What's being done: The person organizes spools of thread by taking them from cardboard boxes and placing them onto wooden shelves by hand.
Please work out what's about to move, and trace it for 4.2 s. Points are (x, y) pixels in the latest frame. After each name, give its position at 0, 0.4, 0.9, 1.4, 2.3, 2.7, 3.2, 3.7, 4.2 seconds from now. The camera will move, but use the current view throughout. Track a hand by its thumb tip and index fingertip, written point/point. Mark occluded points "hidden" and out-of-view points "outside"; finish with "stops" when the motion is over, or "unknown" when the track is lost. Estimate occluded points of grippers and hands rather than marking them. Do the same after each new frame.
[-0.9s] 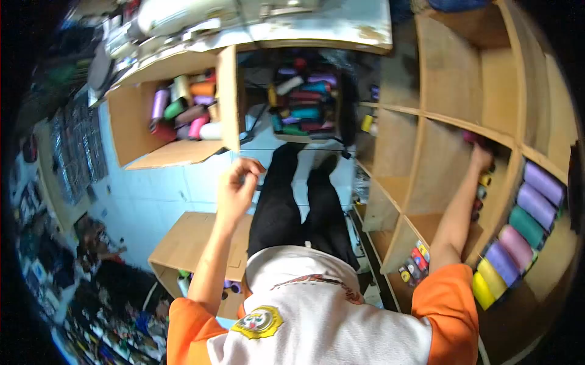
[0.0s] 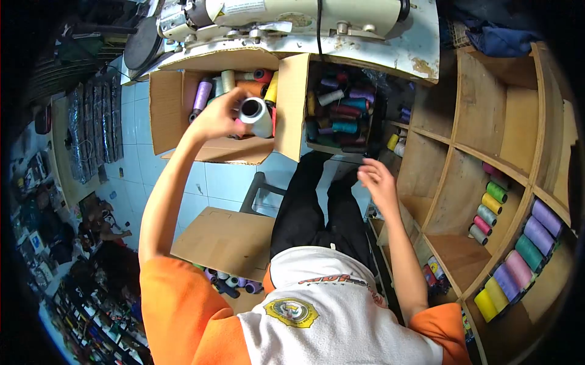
light blue thread spool: (257, 117) (327, 151) (456, 194) (480, 165) stops
dark brown thread spool: (236, 112) (236, 112) (253, 107) (286, 142) (449, 192) (478, 164) (478, 165) hidden hidden
left hand: (248, 128)/(251, 101) (270, 163)/(282, 123) (253, 113)/(249, 102) (274, 138)/(268, 112) (448, 214)/(459, 171) (334, 159)/(323, 123) (262, 146)/(245, 118) (235, 129)/(232, 119) (270, 120)/(240, 112)
right hand: (360, 175)/(364, 161) (353, 150)/(340, 132) (463, 199)/(468, 196) (489, 164)/(497, 168) (440, 196)/(446, 190) (470, 159)/(476, 169) (471, 158)/(474, 167) (447, 177)/(455, 181) (402, 191)/(412, 189)

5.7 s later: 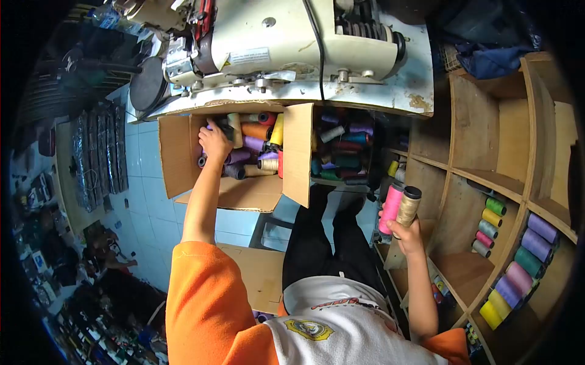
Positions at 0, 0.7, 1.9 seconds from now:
bright pink thread spool: (391, 208) (406, 212) (395, 277)
beige thread spool: (407, 208) (428, 214) (471, 191)
green thread spool: (225, 131) (290, 189) (383, 288)
light purple thread spool: (208, 135) (300, 166) hidden
left hand: (229, 141)/(208, 120) (287, 189)/(300, 148) (378, 291)/(404, 244)
right hand: (387, 224)/(389, 203) (400, 241)/(402, 204) (472, 199)/(477, 198)

